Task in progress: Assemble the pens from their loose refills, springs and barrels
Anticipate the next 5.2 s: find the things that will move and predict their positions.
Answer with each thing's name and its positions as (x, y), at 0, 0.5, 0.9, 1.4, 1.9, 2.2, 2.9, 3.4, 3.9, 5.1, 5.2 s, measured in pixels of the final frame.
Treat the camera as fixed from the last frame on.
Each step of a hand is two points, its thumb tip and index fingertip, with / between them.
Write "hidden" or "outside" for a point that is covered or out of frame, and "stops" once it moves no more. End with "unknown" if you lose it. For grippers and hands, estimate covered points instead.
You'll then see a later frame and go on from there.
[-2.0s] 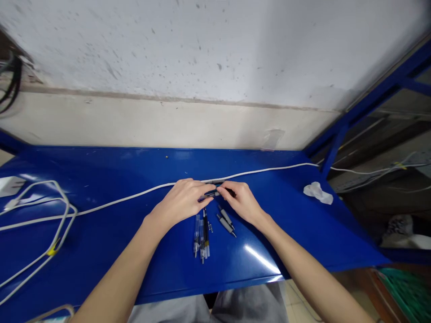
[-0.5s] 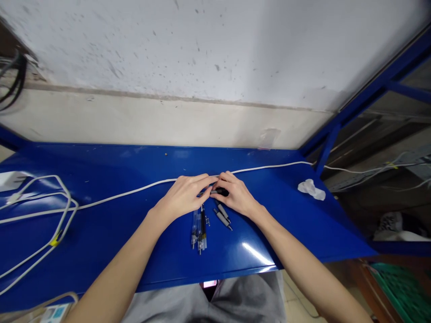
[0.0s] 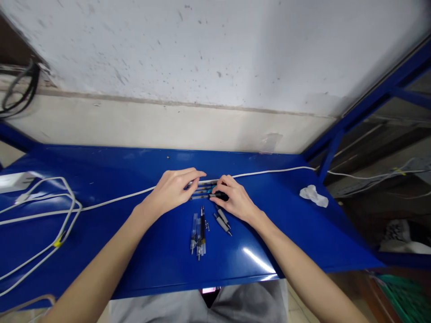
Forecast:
clear pen barrel: (194, 233) (194, 233) (194, 233) (194, 233) (194, 233) (194, 233) (194, 231) (188, 216) (190, 178) hidden hidden
left hand: (197, 180)/(206, 178) (190, 187)/(201, 186) (184, 190)/(201, 188) (191, 190)/(200, 189) (194, 191)/(203, 191) (193, 192)/(202, 193) (189, 222)/(192, 217) (188, 214)/(181, 223) (196, 175)/(197, 172) (203, 180)/(210, 174) (202, 179)/(209, 174)
right hand: (211, 198)/(212, 195) (211, 200)/(208, 200) (213, 197)/(209, 199) (213, 196)/(211, 199) (214, 197)/(209, 196) (213, 198)/(208, 199) (212, 202)/(205, 203) (211, 203)/(206, 204) (211, 217)/(210, 213) (203, 260)/(190, 205) (203, 258)/(189, 207)

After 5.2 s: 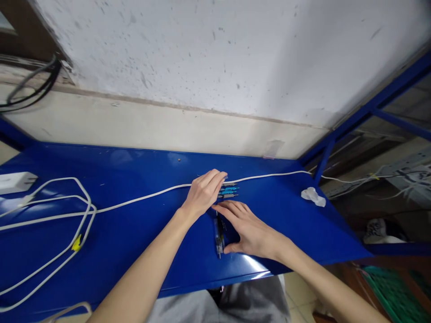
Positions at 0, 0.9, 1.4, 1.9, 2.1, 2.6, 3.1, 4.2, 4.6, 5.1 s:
clear pen barrel: hidden (219, 179) (224, 187) (223, 185) (219, 185) (226, 186) (226, 185) (218, 185) (223, 185) (223, 186)
black ink refill: (222, 231) (238, 172) (236, 180) (233, 182) (231, 182) (231, 183) hidden hidden hidden hidden
small metal spring: (225, 225) (225, 225) (225, 225) (225, 225) (225, 225) (225, 225) (225, 225) (225, 220) (234, 186) (230, 186)
left hand: (223, 181)/(228, 176) (219, 180)/(224, 176) (226, 187)/(230, 185) (227, 187)/(227, 185) (225, 184)/(224, 182) (227, 188)/(228, 185) (227, 188)/(228, 188) (216, 183)/(217, 187) (220, 186)/(218, 193) (220, 188)/(222, 194)
right hand: (224, 256)/(210, 207) (232, 192)/(238, 159) (229, 186)/(233, 172) (241, 174)/(240, 173) (244, 176)/(238, 177) (236, 181)/(234, 179) (233, 183)/(235, 177) (228, 220)/(227, 217) (237, 191)/(234, 189) (231, 189)/(231, 187)

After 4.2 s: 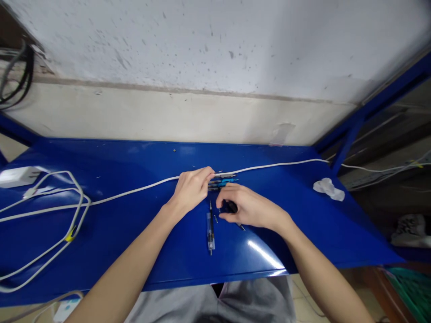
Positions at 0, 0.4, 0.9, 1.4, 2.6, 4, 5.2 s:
clear pen barrel: (213, 177) (218, 177) (218, 178) hidden hidden (212, 178) (199, 173)
grey pen grip with tip: (235, 210) (235, 210) (235, 210) (235, 210) (233, 202) (225, 174) hidden
small metal spring: (218, 215) (230, 178) (225, 178) hidden hidden hidden hidden
left hand: (210, 174)/(213, 179) (215, 178)/(214, 185) (215, 180)/(218, 186) (226, 185)/(226, 183) (215, 177)/(218, 181) (211, 180)/(220, 175) (212, 189)/(234, 164)
right hand: (222, 215)/(220, 212) (232, 183)/(229, 181) (225, 182)/(226, 179) (223, 181)/(230, 189) (235, 203)/(236, 203) (224, 177)/(219, 176) (222, 178)/(219, 180)

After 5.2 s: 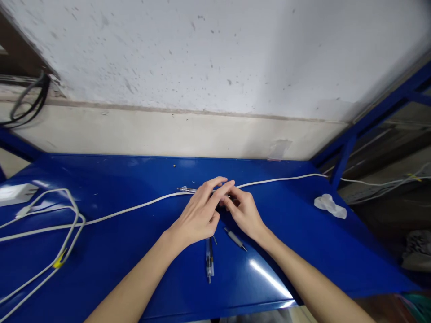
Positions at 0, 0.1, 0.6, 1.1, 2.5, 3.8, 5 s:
clear pen barrel: (198, 191) (196, 191) (210, 192) (215, 193) stops
left hand: (212, 207)/(233, 183) (212, 205)/(232, 183) (211, 192)/(209, 195) (209, 198)/(222, 175) (210, 200)/(230, 184) (219, 204)/(224, 194) (218, 200)/(222, 192)
right hand: (221, 196)/(219, 197) (221, 195)/(219, 196) (229, 187)/(234, 200) (228, 187)/(234, 204) (227, 191)/(233, 204) (226, 193)/(222, 194) (225, 193)/(227, 200)

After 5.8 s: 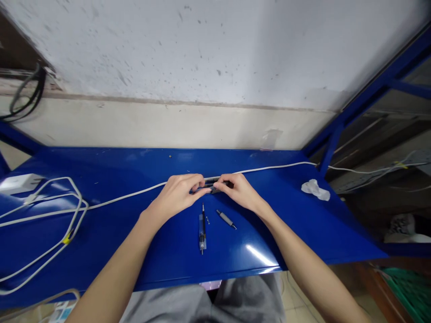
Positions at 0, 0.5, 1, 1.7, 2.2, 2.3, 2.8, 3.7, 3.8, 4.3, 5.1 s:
clear pen barrel: (204, 188) (200, 198) (198, 196) (202, 196) (201, 197) (201, 196) (202, 197) (196, 196) stops
clear pen barrel: (201, 234) (201, 234) (201, 234) (201, 234) (201, 234) (201, 234) (201, 234) (202, 236) (202, 235) (191, 230) (184, 197)
left hand: (210, 190)/(203, 189) (190, 196)/(198, 196) (193, 200)/(202, 200) (192, 202)/(202, 204) (195, 204)/(204, 205) (199, 205)/(204, 206) (199, 205)/(204, 206) (199, 213)/(188, 226) (199, 216)/(186, 230) (192, 210)/(183, 224) (187, 199)/(190, 194)
right hand: (214, 183)/(218, 191) (209, 199)/(211, 196) (208, 197)/(211, 198) (208, 197)/(212, 197) (208, 198)/(212, 197) (208, 198)/(212, 197) (208, 198)/(212, 198) (209, 199)/(211, 198) (208, 200)/(210, 199) (204, 203)/(211, 205) (202, 208)/(207, 208)

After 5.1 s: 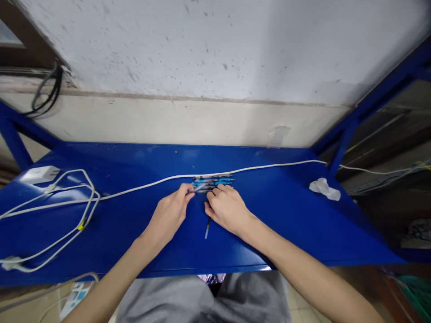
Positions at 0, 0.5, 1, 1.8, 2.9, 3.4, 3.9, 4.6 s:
clear pen barrel: (189, 191) (196, 165) (193, 166) (196, 169) (200, 171) (200, 172) (202, 173) (208, 181)
black ink refill: (208, 223) (212, 222) (212, 221) (210, 219) (219, 198) (214, 202) (214, 200) (231, 172)
grey pen grip with tip: (230, 214) (230, 214) (230, 214) (220, 213) stops
left hand: (192, 193)/(194, 189) (197, 165)/(205, 161) (196, 164)/(203, 162) (201, 168)/(206, 167) (205, 170)/(210, 169) (205, 168)/(209, 173) (207, 170)/(211, 175) (212, 180)/(215, 186)
right hand: (206, 202)/(211, 203) (211, 197)/(216, 201) (216, 203)/(213, 207) (220, 201)/(217, 208) (229, 185)/(227, 190) (224, 190)/(225, 193) (225, 188)/(225, 192) (242, 168)/(243, 169)

